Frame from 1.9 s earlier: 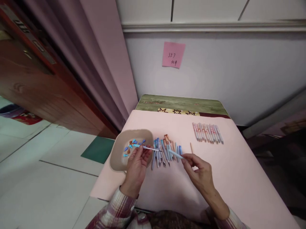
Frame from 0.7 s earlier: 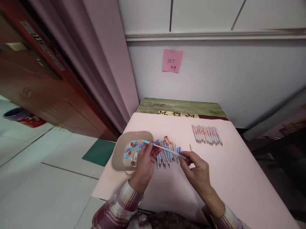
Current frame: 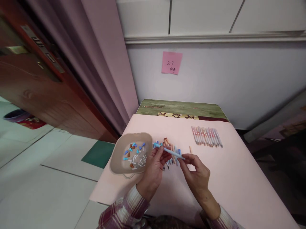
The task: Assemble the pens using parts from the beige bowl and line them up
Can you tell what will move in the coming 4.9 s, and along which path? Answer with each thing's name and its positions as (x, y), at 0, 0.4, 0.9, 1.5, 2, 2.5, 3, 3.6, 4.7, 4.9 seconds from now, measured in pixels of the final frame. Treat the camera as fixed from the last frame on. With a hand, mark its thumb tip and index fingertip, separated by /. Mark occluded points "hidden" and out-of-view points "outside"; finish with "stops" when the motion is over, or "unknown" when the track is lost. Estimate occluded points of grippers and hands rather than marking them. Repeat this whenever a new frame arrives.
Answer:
light blue pen barrel: (174, 154) (172, 155) (172, 156) (170, 156) (167, 158) (165, 166) (167, 166) (165, 163) (166, 166) (167, 167)
pen refill with blue top: (158, 146) (159, 146) (159, 146) (159, 146) (155, 146) (153, 149) (157, 151) (157, 149) (156, 154) (158, 154)
left hand: (164, 147)/(164, 148) (166, 147)/(166, 148) (165, 148)/(165, 148) (166, 148)/(166, 150) (163, 151)/(163, 153) (161, 154)/(161, 157) (164, 156)/(163, 158) (157, 150)/(158, 150) (164, 158)/(162, 153) (166, 159)/(165, 156)
right hand: (182, 159)/(183, 157) (182, 159)/(181, 164) (180, 161)/(179, 166) (178, 163)/(177, 168) (171, 166)/(174, 167) (175, 164)/(170, 170) (168, 171)/(170, 174) (168, 171)/(170, 174) stops

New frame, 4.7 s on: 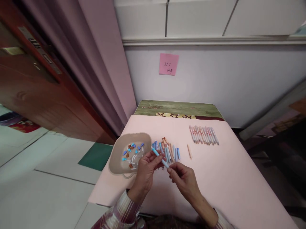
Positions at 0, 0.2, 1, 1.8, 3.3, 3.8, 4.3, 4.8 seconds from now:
light blue pen barrel: (165, 163) (166, 164) (174, 176) (176, 177) (174, 176) (173, 180) (173, 187) (175, 191)
small blue pen cap: hidden hidden hidden hidden hidden (159, 163) (163, 170) (168, 175)
left hand: (163, 155)/(161, 152) (164, 157)/(163, 154) (171, 169)/(171, 170) (173, 168)/(169, 165) (137, 149)/(136, 151) (157, 163)/(156, 160) (162, 171)/(160, 167) (167, 177)/(164, 173)
right hand: (168, 169)/(168, 173) (169, 169)/(168, 173) (175, 178)/(176, 183) (175, 178)/(175, 179) (173, 176)/(171, 178) (174, 186)/(172, 188) (175, 195)/(176, 199) (177, 197)/(178, 197)

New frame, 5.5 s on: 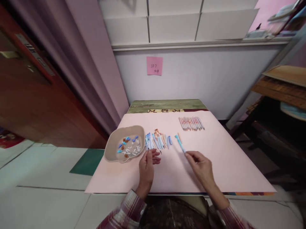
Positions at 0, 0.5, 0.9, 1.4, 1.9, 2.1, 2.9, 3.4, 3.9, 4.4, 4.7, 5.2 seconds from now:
light blue pen barrel: (182, 146) (208, 138) (207, 136) (208, 138) (210, 140) stops
peach pen barrel: (180, 138) (180, 138) (180, 138) (180, 138) (177, 134) (173, 137) (165, 147) hidden hidden hidden hidden hidden
small blue pen cap: (176, 136) (204, 130) stops
left hand: (150, 151)/(156, 151) (154, 155)/(158, 157) (156, 154)/(159, 157) (157, 154)/(160, 157) (155, 154)/(159, 158) (155, 154)/(159, 158) (169, 150)/(168, 154) (166, 156)/(164, 153) (168, 157)/(166, 149) (165, 154)/(166, 148) (164, 153)/(164, 146) (164, 153)/(162, 144)
right hand: (188, 155)/(187, 155) (212, 141)/(212, 143) (211, 140)/(212, 142) (204, 130)/(205, 132) (178, 137)/(181, 139) (173, 137)/(175, 141) (165, 146)/(167, 147) (170, 138)/(172, 139) (167, 148)/(166, 132) (169, 147)/(166, 133) (167, 151)/(166, 133) (168, 147)/(166, 133)

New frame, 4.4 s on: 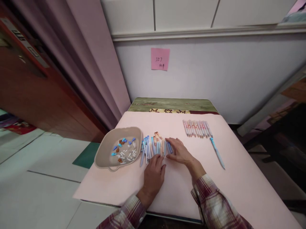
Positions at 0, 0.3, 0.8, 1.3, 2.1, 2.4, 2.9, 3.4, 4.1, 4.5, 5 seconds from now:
blue pen barrel: (170, 148) (170, 148) (170, 148) (170, 148) (170, 148) (171, 148) (177, 142) (171, 148) stops
left hand: (162, 165)/(164, 158) (161, 164)/(162, 156) (161, 164)/(160, 153) (162, 165)/(164, 159) (165, 167)/(168, 167) (165, 166)/(167, 167) (165, 166)/(167, 167) (165, 167)/(167, 167) (163, 165)/(164, 157) (162, 152)/(153, 143) (165, 166)/(163, 153)
right hand: (168, 156)/(166, 139) (166, 160)/(166, 139) (167, 156)/(166, 139) (173, 158)/(171, 141) (170, 154)/(167, 142) (170, 154)/(168, 142) (175, 146)/(176, 138) (174, 153)/(170, 142) (176, 149)/(172, 140) (175, 149)/(172, 140) (176, 145)/(174, 139)

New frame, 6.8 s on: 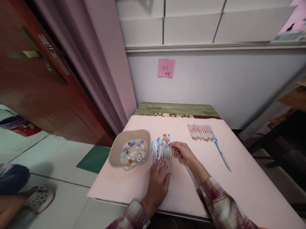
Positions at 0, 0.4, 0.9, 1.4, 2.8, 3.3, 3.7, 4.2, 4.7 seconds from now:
periwinkle pen top section: (170, 141) (169, 149) (172, 146) (171, 150) (172, 149) (172, 148) (172, 148) (172, 147) (169, 146)
left hand: (167, 173)/(169, 166) (170, 149)/(168, 149) (173, 151)/(168, 147) (172, 156)/(172, 154) (129, 155)/(130, 155) (132, 160)/(135, 161) (132, 161)/(135, 161) (132, 153)/(133, 153) (162, 140)/(160, 139)
right hand: (171, 142)/(170, 147) (170, 149)/(171, 154) (173, 147)/(172, 149) (172, 149)/(170, 145) (174, 150)/(172, 148) (173, 150)/(171, 148) (174, 149)/(172, 148) (172, 150)/(172, 148) (171, 149)/(168, 149)

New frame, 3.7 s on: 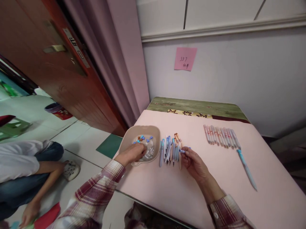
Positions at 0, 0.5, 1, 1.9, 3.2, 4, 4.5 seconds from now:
periwinkle pen top section: (184, 151) (183, 150) (179, 148) (184, 151) (180, 151) (171, 146) (176, 151)
small white pen part: hidden hidden (172, 138) (182, 144) (178, 147) hidden hidden
left hand: (141, 155)/(143, 157) (140, 148)/(142, 148) (173, 140)/(171, 139) (185, 144)/(184, 144) (180, 147)/(178, 145) (172, 144)/(170, 141) (175, 146)/(172, 144)
right hand: (185, 152)/(183, 149) (183, 153)/(182, 150) (182, 152)/(178, 150) (187, 151)/(181, 151) (187, 154)/(187, 160) (185, 152)/(183, 153) (179, 156)/(178, 158)

